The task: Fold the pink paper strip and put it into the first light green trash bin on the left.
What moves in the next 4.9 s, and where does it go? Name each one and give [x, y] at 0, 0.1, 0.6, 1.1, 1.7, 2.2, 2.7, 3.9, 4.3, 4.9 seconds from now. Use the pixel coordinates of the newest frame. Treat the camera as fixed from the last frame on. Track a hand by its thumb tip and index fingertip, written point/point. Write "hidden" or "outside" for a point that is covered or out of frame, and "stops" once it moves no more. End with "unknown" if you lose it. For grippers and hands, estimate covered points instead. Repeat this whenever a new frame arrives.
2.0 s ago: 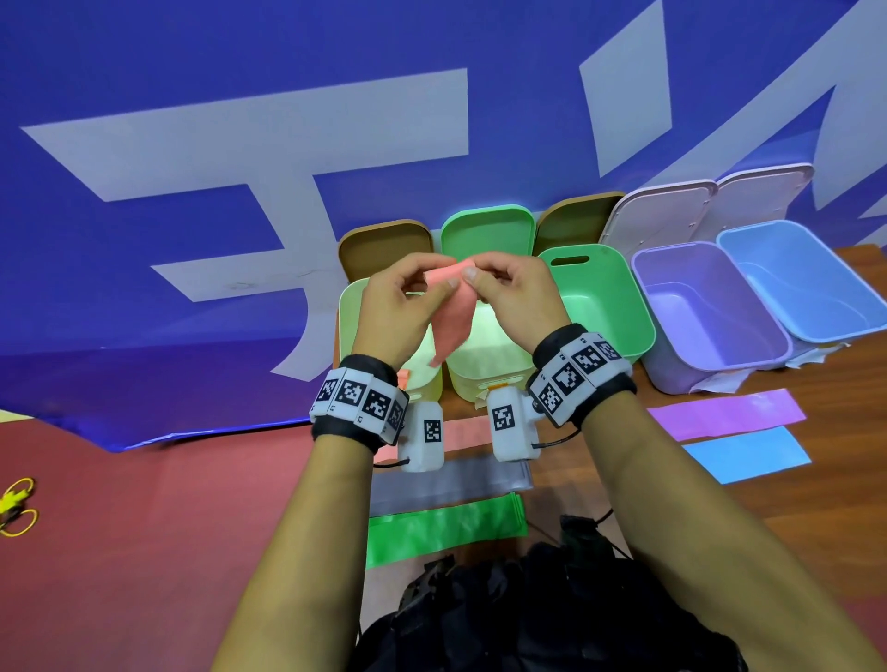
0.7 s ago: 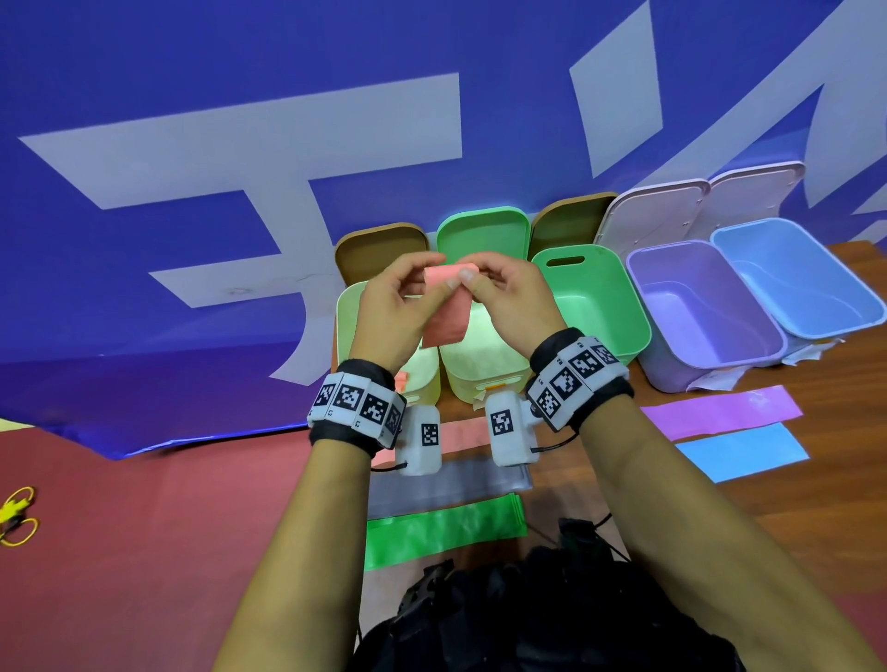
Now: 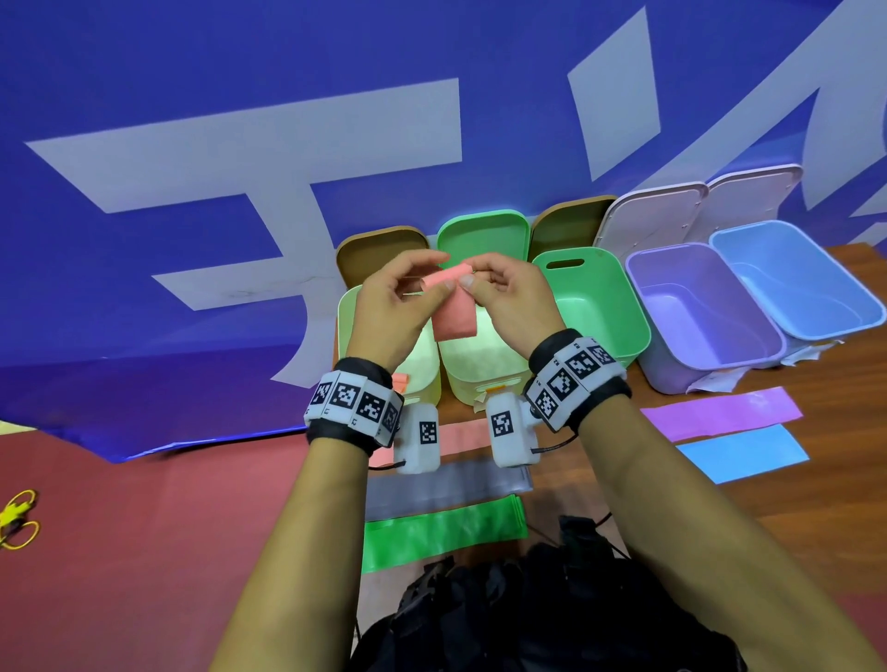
pink paper strip: [452, 301] [451, 301] [444, 293] [447, 294] [452, 286] [451, 287] [454, 280] [421, 309] [413, 334] [425, 366]
left hand: [447, 285]/[444, 260] [449, 291]/[448, 267] [438, 275]/[446, 275] [440, 281]/[439, 275] [446, 280]/[444, 272] [441, 279]/[443, 271] [438, 268]/[444, 285] [419, 309]/[419, 309] [409, 334]/[407, 323] [411, 368]/[418, 356]
right hand: [461, 279]/[454, 272] [462, 276]/[453, 274] [462, 285]/[453, 272] [464, 273]/[459, 289] [469, 278]/[462, 275] [470, 270]/[469, 280] [462, 271]/[461, 269] [429, 296]/[434, 315] [406, 331]/[416, 327] [419, 359]/[421, 354]

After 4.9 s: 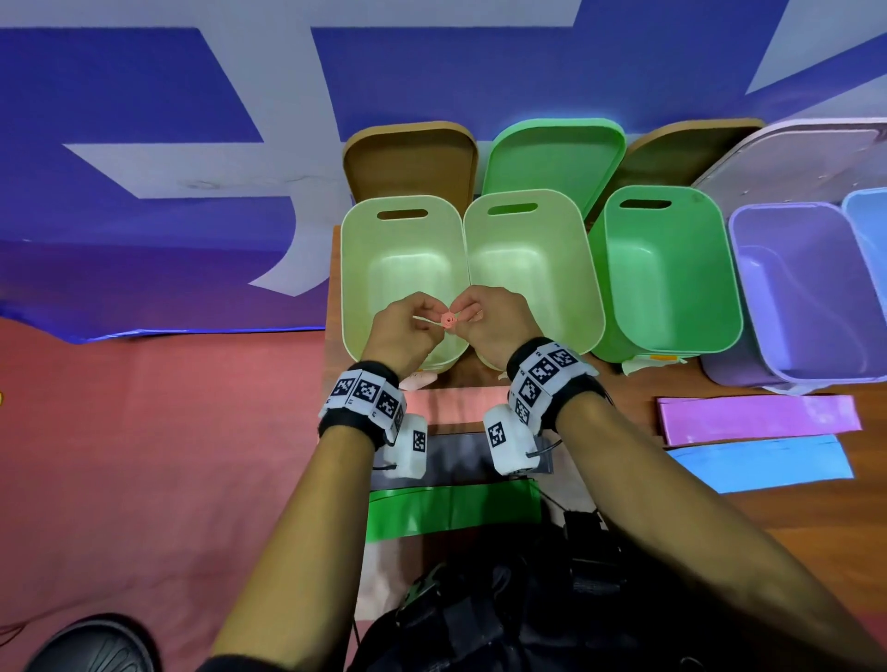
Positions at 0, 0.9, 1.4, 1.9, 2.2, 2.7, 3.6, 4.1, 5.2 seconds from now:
pink paper strip: [449, 320] [434, 345] [434, 345] [434, 345] [434, 345] [434, 345] hidden hidden hidden
pink paper strip: [460, 405] [460, 405] [457, 402] [466, 403] [463, 404] [464, 402] [526, 338] [537, 305] [538, 304]
left hand: [435, 330]/[447, 316] [378, 400]/[379, 398] [348, 424]/[351, 418] [337, 416]/[356, 401] [354, 405]/[362, 396] [353, 413]/[365, 413] [535, 294]/[547, 300] [574, 244]/[577, 231] [567, 245]/[582, 234]
right hand: [448, 321]/[451, 314] [404, 402]/[396, 413] [369, 419]/[364, 422] [362, 414]/[361, 414] [361, 421]/[354, 417] [373, 438]/[369, 424] [579, 298]/[562, 290] [605, 243]/[619, 232] [600, 252]/[605, 238]

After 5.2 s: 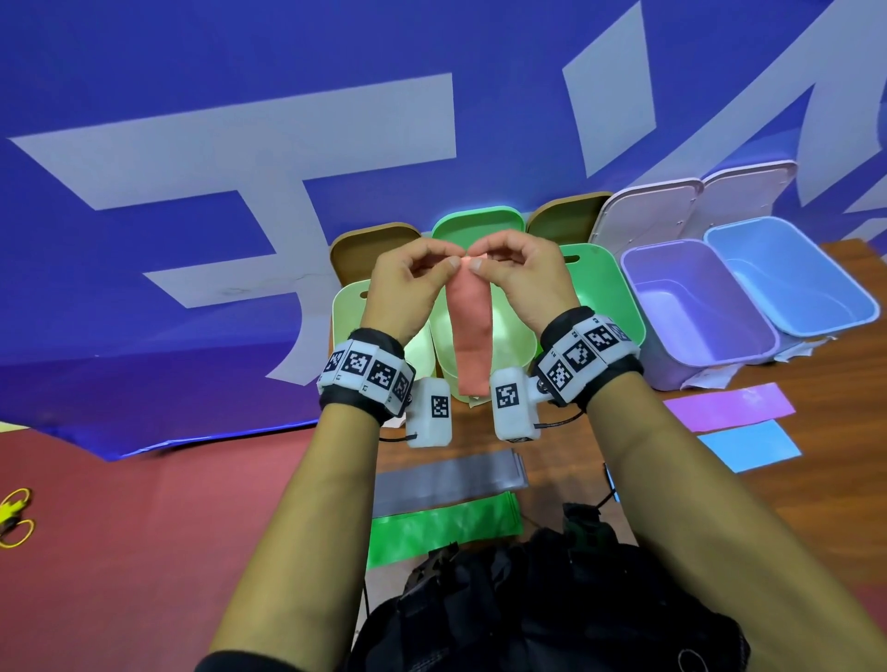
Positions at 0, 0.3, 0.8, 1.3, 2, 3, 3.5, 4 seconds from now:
left hand: [453, 265]/[460, 257] [459, 275]/[462, 263] [459, 269]/[462, 264] [458, 267]/[465, 271] [460, 257]/[461, 291] [455, 259]/[457, 269] [456, 275]/[462, 261] [455, 262]/[464, 265]

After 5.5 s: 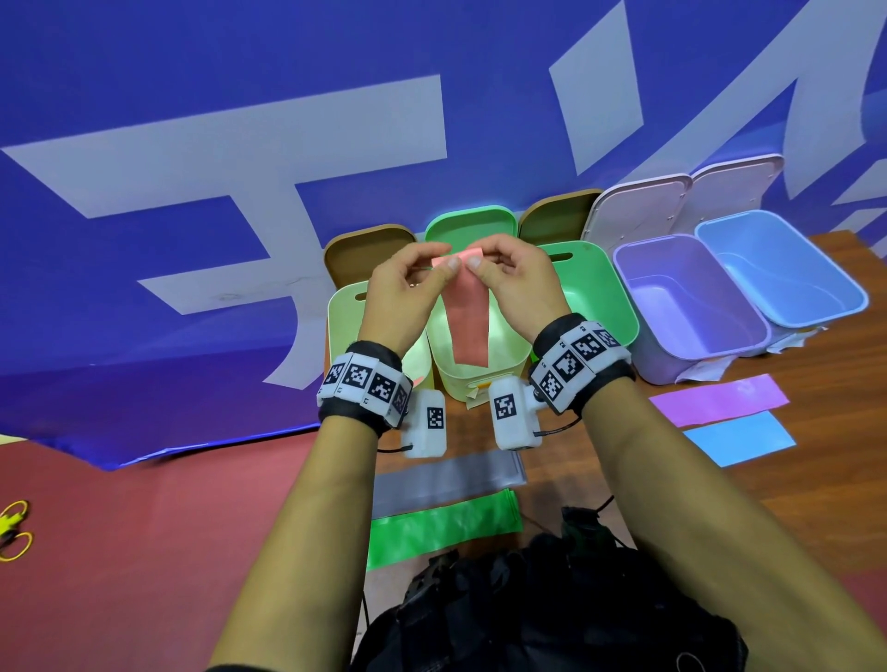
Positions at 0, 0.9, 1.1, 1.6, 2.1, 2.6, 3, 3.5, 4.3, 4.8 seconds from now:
pink paper strip: [466, 305] [467, 299] [467, 289] [470, 298] [468, 299] [465, 294] [473, 286] stops

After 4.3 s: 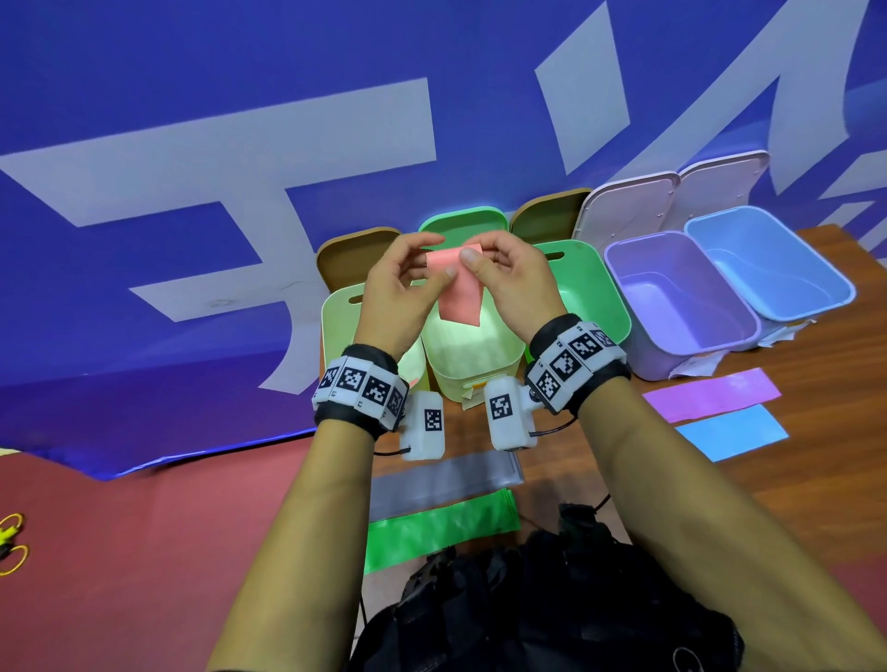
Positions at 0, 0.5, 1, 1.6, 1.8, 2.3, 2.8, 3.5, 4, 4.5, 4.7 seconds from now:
pink paper strip: [459, 284] [463, 280] [459, 274] [458, 268] [457, 268] [446, 266] [454, 266] [444, 285] [435, 302] [420, 337] [419, 351]
left hand: [449, 270]/[442, 249] [446, 262]/[446, 258] [444, 261]/[449, 266] [449, 267]/[448, 253] [445, 260]/[452, 260] [452, 265]/[447, 257] [436, 259]/[448, 273] [421, 272]/[428, 299] [406, 280]/[412, 296] [390, 317]/[398, 318] [387, 337]/[396, 332]
right hand: [467, 255]/[465, 252] [464, 255]/[467, 253] [464, 257]/[464, 252] [466, 260]/[465, 253] [465, 255]/[464, 254] [461, 250]/[460, 264] [462, 266]/[460, 264] [441, 283]/[442, 282] [425, 296]/[434, 297] [397, 326]/[406, 320] [391, 337]/[400, 331]

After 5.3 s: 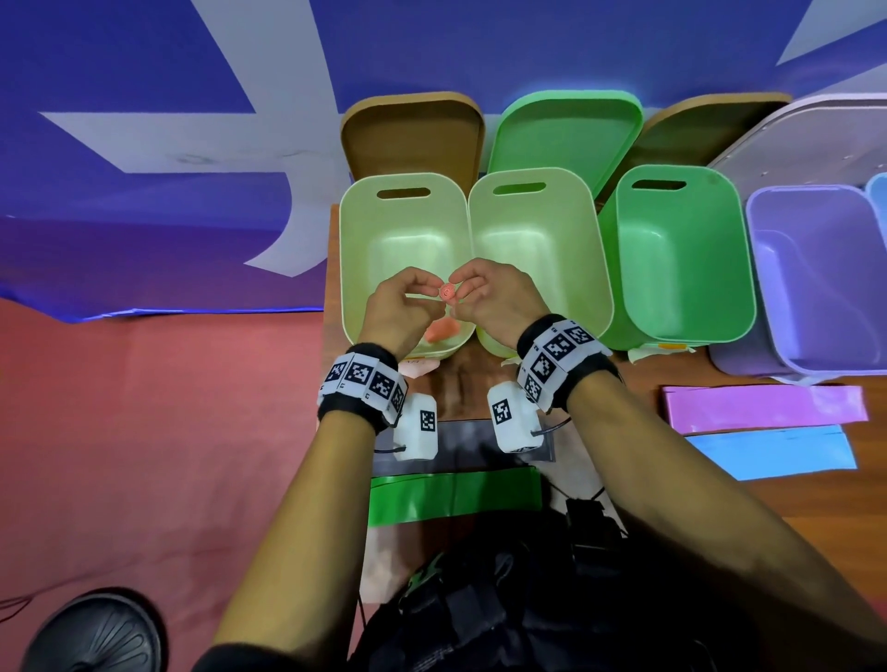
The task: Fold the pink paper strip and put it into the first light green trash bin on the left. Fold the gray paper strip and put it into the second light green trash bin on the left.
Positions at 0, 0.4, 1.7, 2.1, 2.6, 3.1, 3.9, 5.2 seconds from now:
gray paper strip: [460, 445] [460, 445] [456, 440] [458, 437] [448, 442] [469, 386] [619, 304] [603, 283]
left hand: [444, 308]/[442, 290] [438, 314]/[443, 296] [329, 446]/[340, 441] [333, 453]/[343, 439] [360, 419]/[354, 415] [443, 332]/[428, 345] [686, 216]/[697, 227] [660, 218]/[680, 193]
right hand: [452, 309]/[450, 285] [459, 313]/[452, 294] [364, 448]/[352, 443] [353, 455]/[349, 441] [377, 424]/[363, 420] [471, 332]/[449, 337] [729, 222]/[706, 212] [687, 211]/[695, 189]

